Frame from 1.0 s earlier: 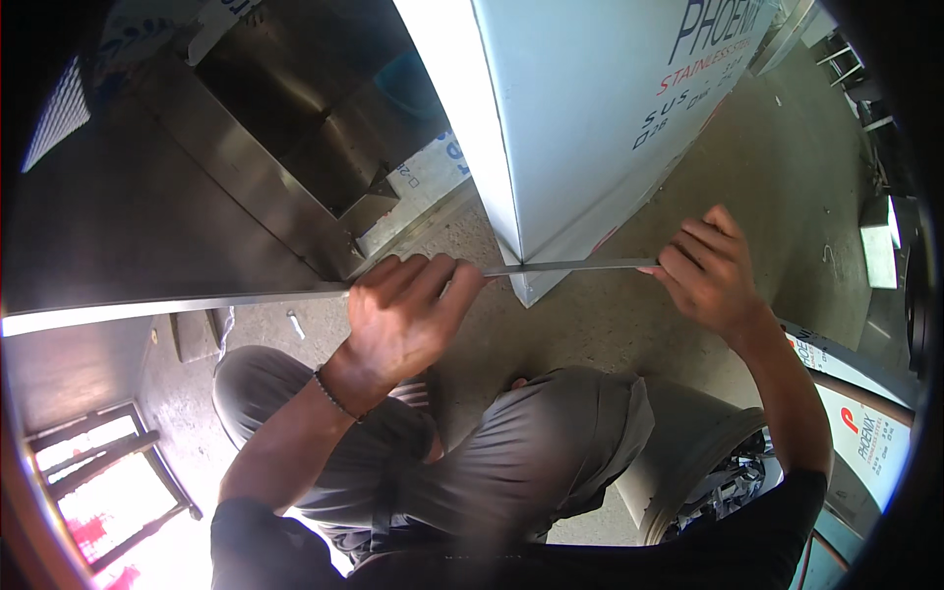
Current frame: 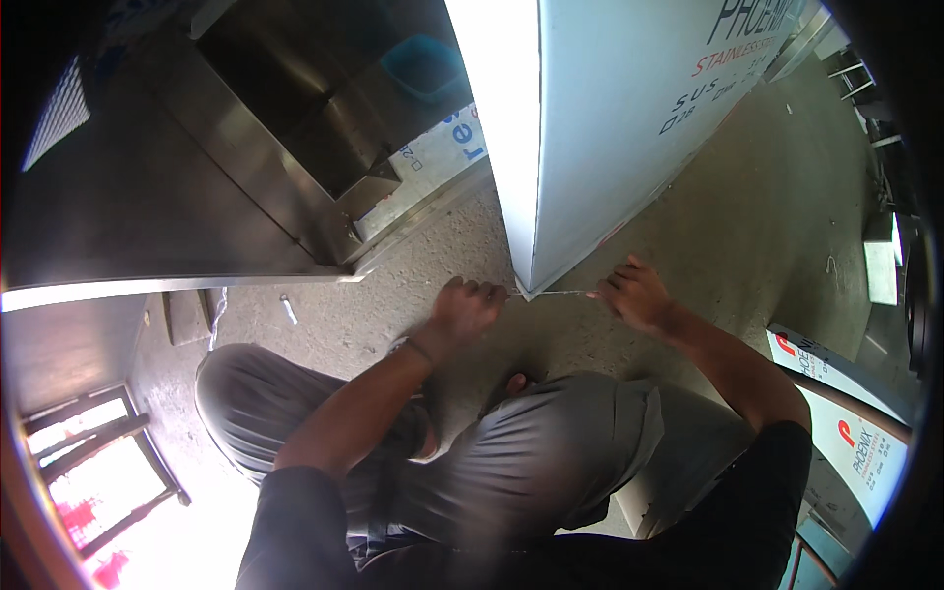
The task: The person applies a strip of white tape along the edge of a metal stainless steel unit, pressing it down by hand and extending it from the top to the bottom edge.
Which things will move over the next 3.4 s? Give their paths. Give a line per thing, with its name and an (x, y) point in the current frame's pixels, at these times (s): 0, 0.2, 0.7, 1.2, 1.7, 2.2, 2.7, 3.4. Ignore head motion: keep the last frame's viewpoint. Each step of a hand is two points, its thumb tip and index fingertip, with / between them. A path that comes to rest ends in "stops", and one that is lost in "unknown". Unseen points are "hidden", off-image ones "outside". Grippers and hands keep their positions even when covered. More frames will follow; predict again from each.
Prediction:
right hand: (600, 298)/(608, 294) (595, 299)/(600, 294) (605, 301)/(602, 293) (601, 304)/(599, 295) (597, 307)/(589, 298) (590, 305)/(591, 300) (596, 309)/(595, 297) (593, 309)/(588, 303)

